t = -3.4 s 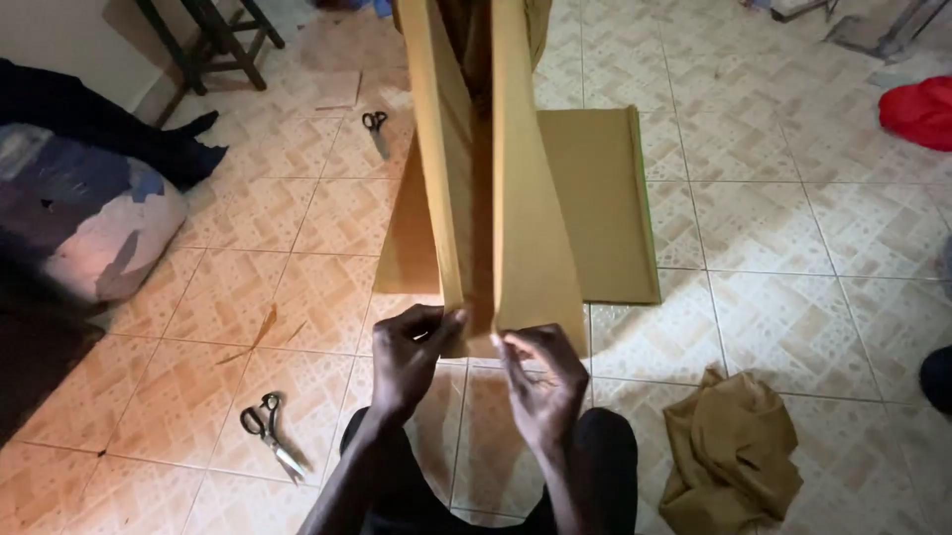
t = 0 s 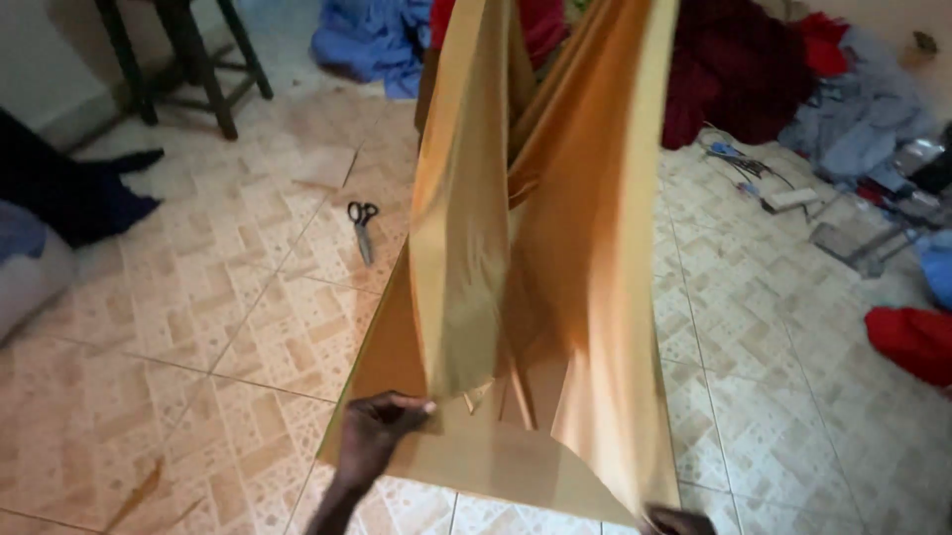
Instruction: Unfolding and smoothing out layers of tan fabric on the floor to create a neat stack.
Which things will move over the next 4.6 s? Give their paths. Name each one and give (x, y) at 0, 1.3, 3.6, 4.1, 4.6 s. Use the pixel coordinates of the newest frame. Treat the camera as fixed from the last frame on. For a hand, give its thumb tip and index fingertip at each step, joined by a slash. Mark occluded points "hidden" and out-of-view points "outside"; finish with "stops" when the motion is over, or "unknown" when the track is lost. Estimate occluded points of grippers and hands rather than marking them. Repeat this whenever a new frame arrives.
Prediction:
tan fabric sheet: (535, 253) (656, 358) (403, 248) (383, 216) (429, 289)
left hand: (427, 416)/(429, 411) (576, 491)/(572, 491) unknown

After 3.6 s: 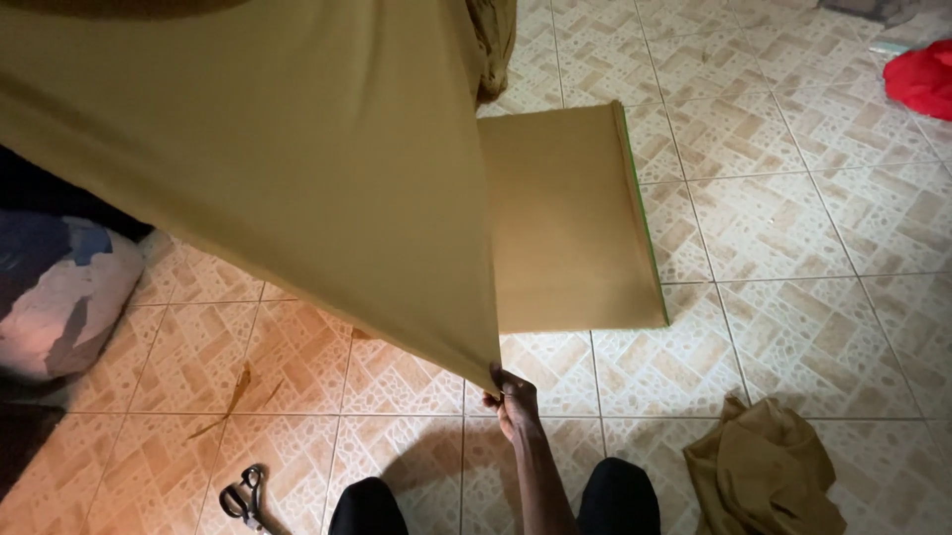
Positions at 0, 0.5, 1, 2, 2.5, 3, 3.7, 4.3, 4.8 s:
tan fabric sheet: (305, 141) (274, 119) (353, 170) (489, 199) (476, 175) (495, 183) (479, 204) (480, 207) (482, 211)
right hand: (494, 365)/(488, 376) (512, 340)/(510, 342) (621, 292)/(621, 293) (678, 285)/(677, 301) (691, 248)/(691, 258) (716, 266)/(720, 277) (685, 272)/(687, 282) (680, 270)/(678, 278) (677, 266)/(676, 276)

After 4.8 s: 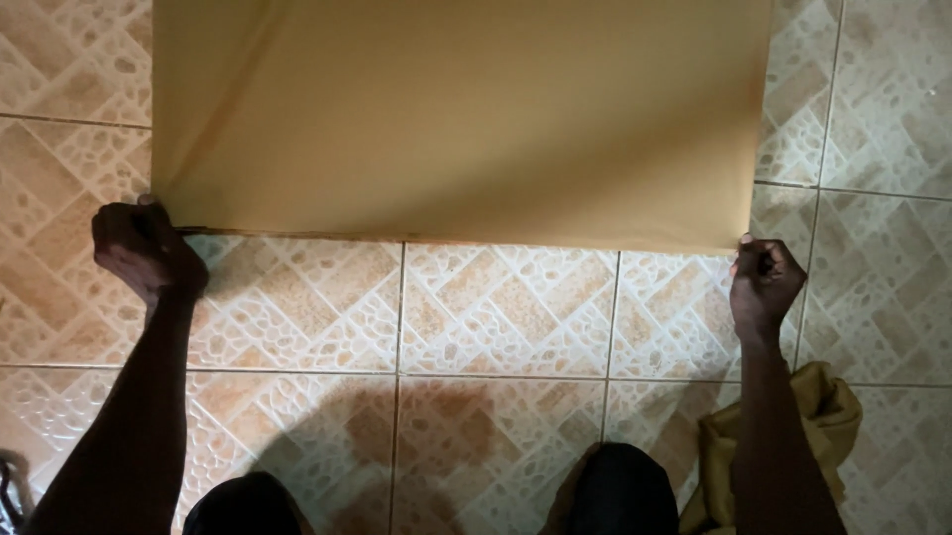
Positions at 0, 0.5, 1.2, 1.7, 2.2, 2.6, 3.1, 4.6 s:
tan fabric sheet: (461, 104) (466, 108) (480, 99) (525, 107) (570, 75) stops
left hand: (144, 211)/(150, 235) (140, 203)/(147, 234) (138, 213)/(138, 225) (112, 189)/(115, 200) (427, 229)/(411, 197) (452, 242)/(431, 206) (454, 250)/(435, 215) (453, 261)/(427, 222)
right hand: (750, 242)/(741, 257) (749, 245)/(746, 255) (745, 254)/(747, 256) (732, 266)/(734, 270) (746, 278)/(753, 266) (769, 271)/(781, 265) (710, 202)/(750, 168) (643, 296)/(700, 302)

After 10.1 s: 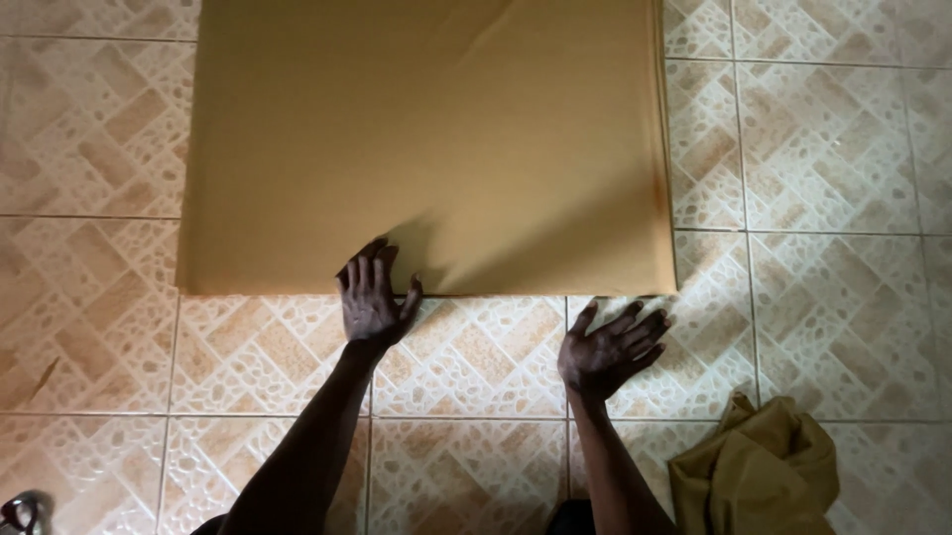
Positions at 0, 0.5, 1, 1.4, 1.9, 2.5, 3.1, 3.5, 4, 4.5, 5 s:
tan fabric sheet: hidden hidden hidden hidden hidden outside outside (274, 51) outside outside hidden
left hand: (418, 279)/(396, 247) (418, 277)/(393, 250) (420, 276)/(398, 246) (419, 284)/(397, 251) (420, 309)/(399, 275) (133, 132)/outside (263, 407)/(262, 394) (307, 451)/(288, 422) (354, 338)/(338, 335) (363, 498)/(344, 432) unknown
right hand: (593, 303)/(638, 303) (589, 303)/(634, 303) (591, 302)/(636, 305) (591, 309)/(636, 310) (589, 327)/(647, 318) (443, 273)/(448, 266) (310, 280)/(370, 257) (431, 360)/(426, 363) (385, 500)/(404, 467) outside (784, 506)/(846, 533)

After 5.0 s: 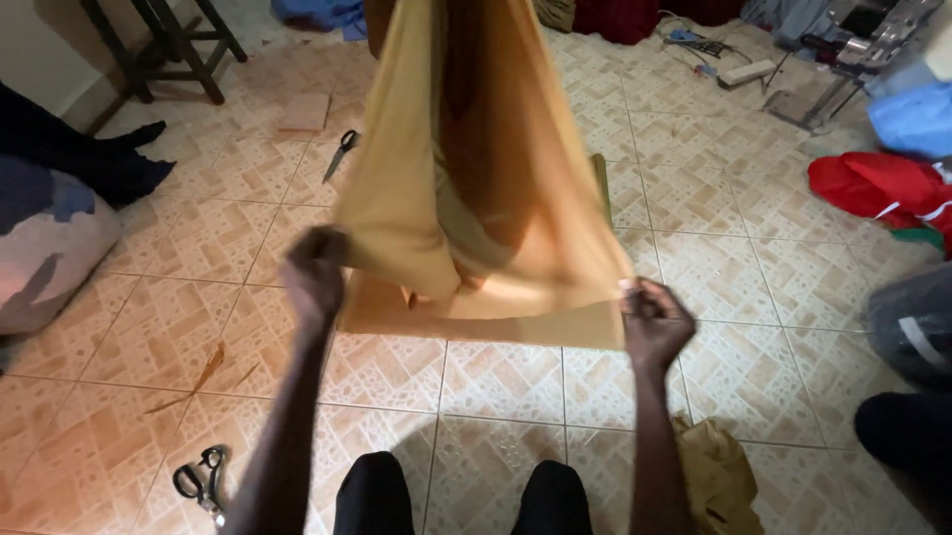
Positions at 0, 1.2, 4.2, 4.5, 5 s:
tan fabric sheet: (476, 171) (504, 177) (353, 141) (377, 155) (506, 232)
left hand: (336, 238)/(350, 242) (476, 278)/(481, 278) unknown
right hand: (627, 291)/(637, 285) (490, 300)/(485, 294) (586, 313)/(577, 326) (602, 294)/(597, 312) (660, 335)/(665, 334)

